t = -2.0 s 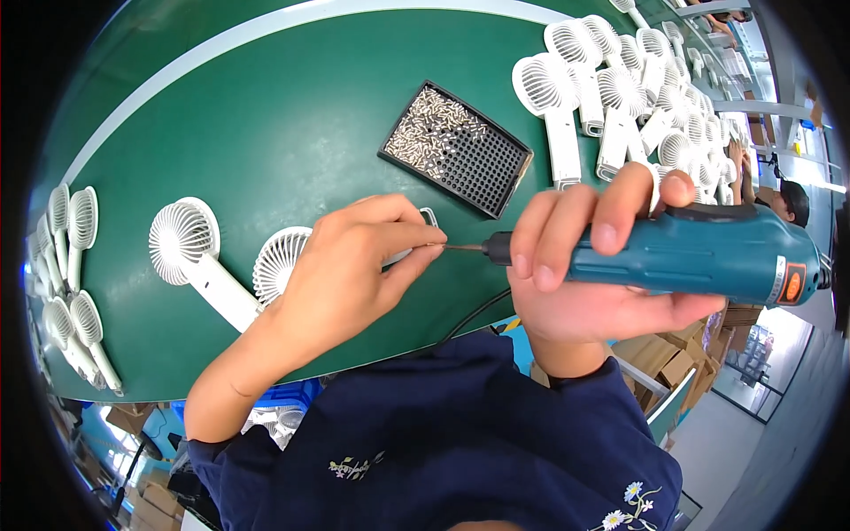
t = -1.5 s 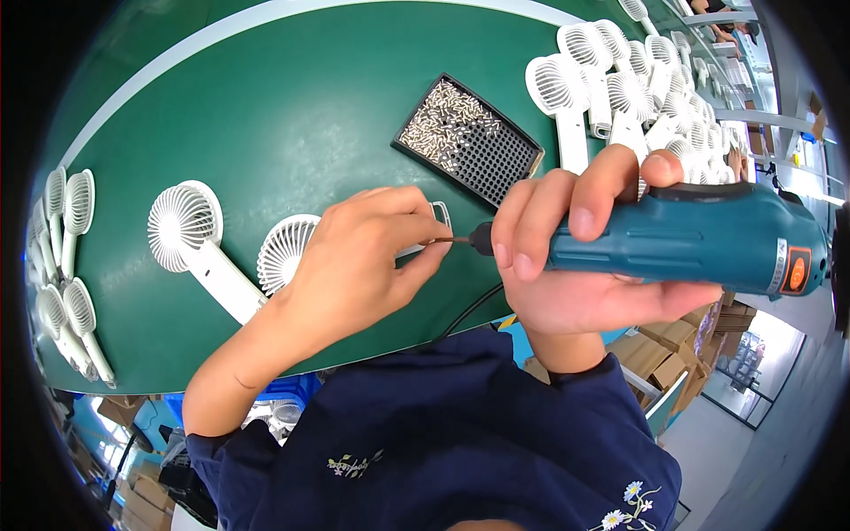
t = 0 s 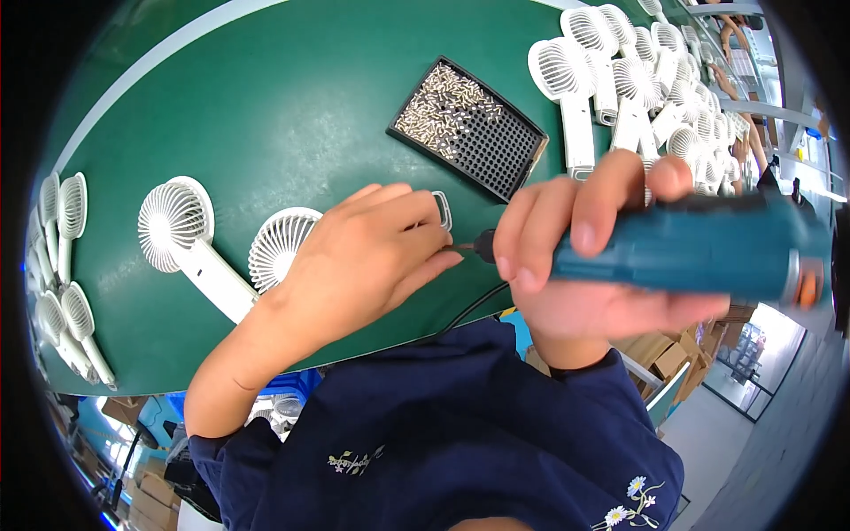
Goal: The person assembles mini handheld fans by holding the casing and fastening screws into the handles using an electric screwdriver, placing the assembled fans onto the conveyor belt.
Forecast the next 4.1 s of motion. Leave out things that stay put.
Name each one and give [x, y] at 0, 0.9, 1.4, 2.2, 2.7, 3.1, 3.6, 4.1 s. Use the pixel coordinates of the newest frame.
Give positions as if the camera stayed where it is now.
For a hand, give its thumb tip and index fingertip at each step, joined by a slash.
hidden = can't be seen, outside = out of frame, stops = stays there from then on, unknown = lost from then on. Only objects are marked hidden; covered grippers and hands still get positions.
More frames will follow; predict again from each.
teal electric screwdriver: [664, 247] [640, 292] [631, 312] [538, 209] [514, 232] [490, 202] [644, 232] [644, 177]
white handheld fan: [332, 236] [333, 238] [332, 237] [361, 241] [380, 245] [288, 18] outside outside
white handheld fan: [194, 250] [194, 250] [194, 250] [194, 250] [194, 250] [194, 250] [194, 250] [294, 219]
left hand: [447, 262]/[429, 253] [430, 252]/[430, 234] [424, 248]/[430, 225] [392, 284]/[430, 237] [402, 290]/[443, 246] [304, 64]/[353, 23] [194, 303]/[230, 198] [303, 218]/[280, 174]
right hand: [723, 323]/[685, 153] [606, 340]/[594, 199] [630, 376]/[588, 243] [462, 280]/[476, 220] [461, 279]/[472, 246] [446, 252]/[441, 217] [668, 241]/[644, 198] [687, 185]/[663, 136]

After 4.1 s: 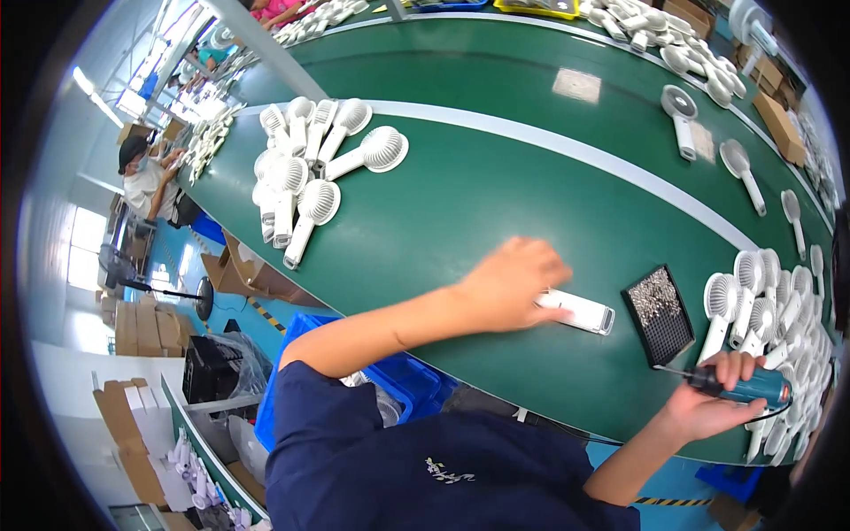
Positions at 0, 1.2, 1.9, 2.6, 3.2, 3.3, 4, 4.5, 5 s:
teal electric screwdriver: [738, 384] [760, 340] [733, 345] [715, 328] [729, 327] [726, 322] [718, 321] [726, 337] [743, 341]
white handheld fan: [551, 300] [583, 295] [587, 307] stops
left hand: [553, 304]/[558, 271] [579, 343]/[608, 317] [613, 354]/[633, 333] [618, 335]/[624, 321] [615, 337]/[621, 327] [614, 339]/[619, 326] [617, 337]/[623, 319] [614, 337]/[618, 320] [610, 341]/[612, 321]
right hand: [762, 395]/[760, 357] [762, 406]/[760, 293] [774, 372]/[758, 301] [763, 378]/[739, 264] [772, 367]/[747, 270] [773, 360]/[743, 262] [751, 387]/[724, 256] [761, 402]/[738, 287] [764, 398]/[751, 283]

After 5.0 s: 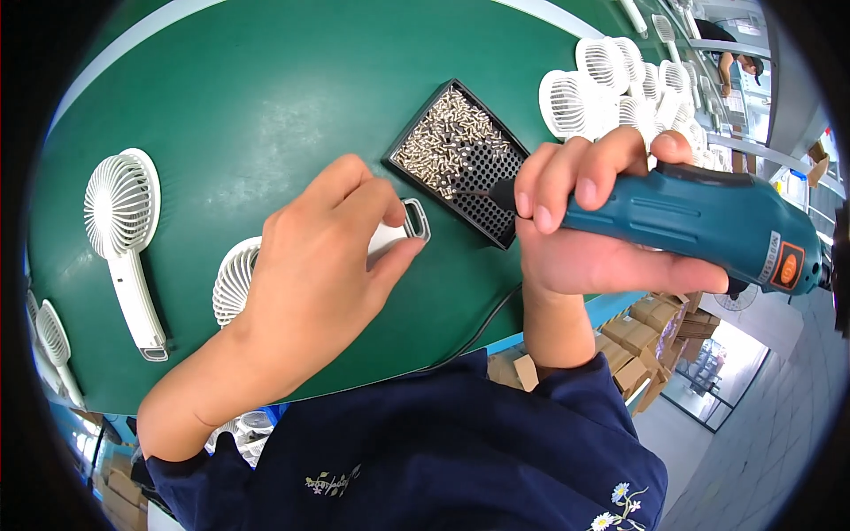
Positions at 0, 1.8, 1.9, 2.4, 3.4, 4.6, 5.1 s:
teal electric screwdriver: [671, 219] [629, 368] [650, 336] [633, 290] [641, 264] [681, 185] [686, 239]
white handheld fan: [312, 259] [308, 267] [302, 268] [302, 265] [264, 68] outside hidden
white handheld fan: [125, 248] [125, 248] [125, 248] [125, 248] [125, 248] [338, 261] [331, 258]
left hand: [402, 245]/[385, 222] [400, 262]/[407, 239] [398, 267]/[415, 219] [368, 266]/[352, 221] [319, 98]/[331, 59] [390, 277]/[421, 228] [448, 244]/[451, 218]
right hand: [717, 305]/[688, 122] [660, 450]/[647, 294] [701, 418]/[725, 277] [696, 407]/[691, 147] [672, 310]/[650, 206] [702, 255]/[682, 124] [743, 293]/[727, 171]

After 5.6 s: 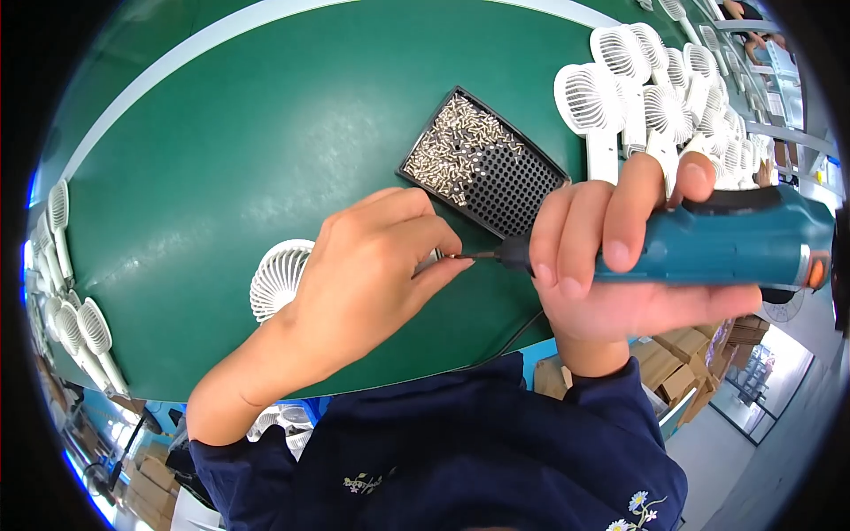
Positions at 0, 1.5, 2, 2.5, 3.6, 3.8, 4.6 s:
teal electric screwdriver: [684, 244] [626, 354] [690, 294] [697, 302] [660, 339] [660, 352] [607, 431]
white handheld fan: [339, 269] [326, 276] stops
left hand: [451, 264]/[442, 252] [432, 269]/[416, 247] [437, 285]/[449, 251] [403, 295]/[423, 255] [421, 311]/[416, 299] [425, 308]/[418, 293] [418, 292]/[420, 278]
right hand: [760, 308]/[708, 145] [540, 378]/[521, 256] [757, 375]/[729, 181] [765, 375]/[750, 198] [719, 404]/[690, 254] [720, 418]/[704, 274] [625, 507]/[606, 379]

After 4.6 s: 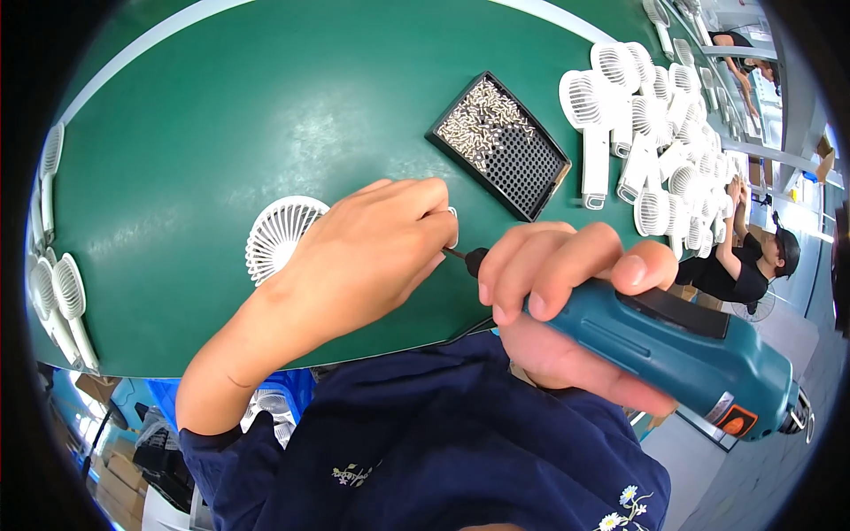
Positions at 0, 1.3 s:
teal electric screwdriver: [644, 339] [631, 291]
white handheld fan: [339, 235] outside
left hand: [428, 258]/[435, 241] outside
right hand: [663, 430]/[648, 269] [660, 327]/[619, 250]

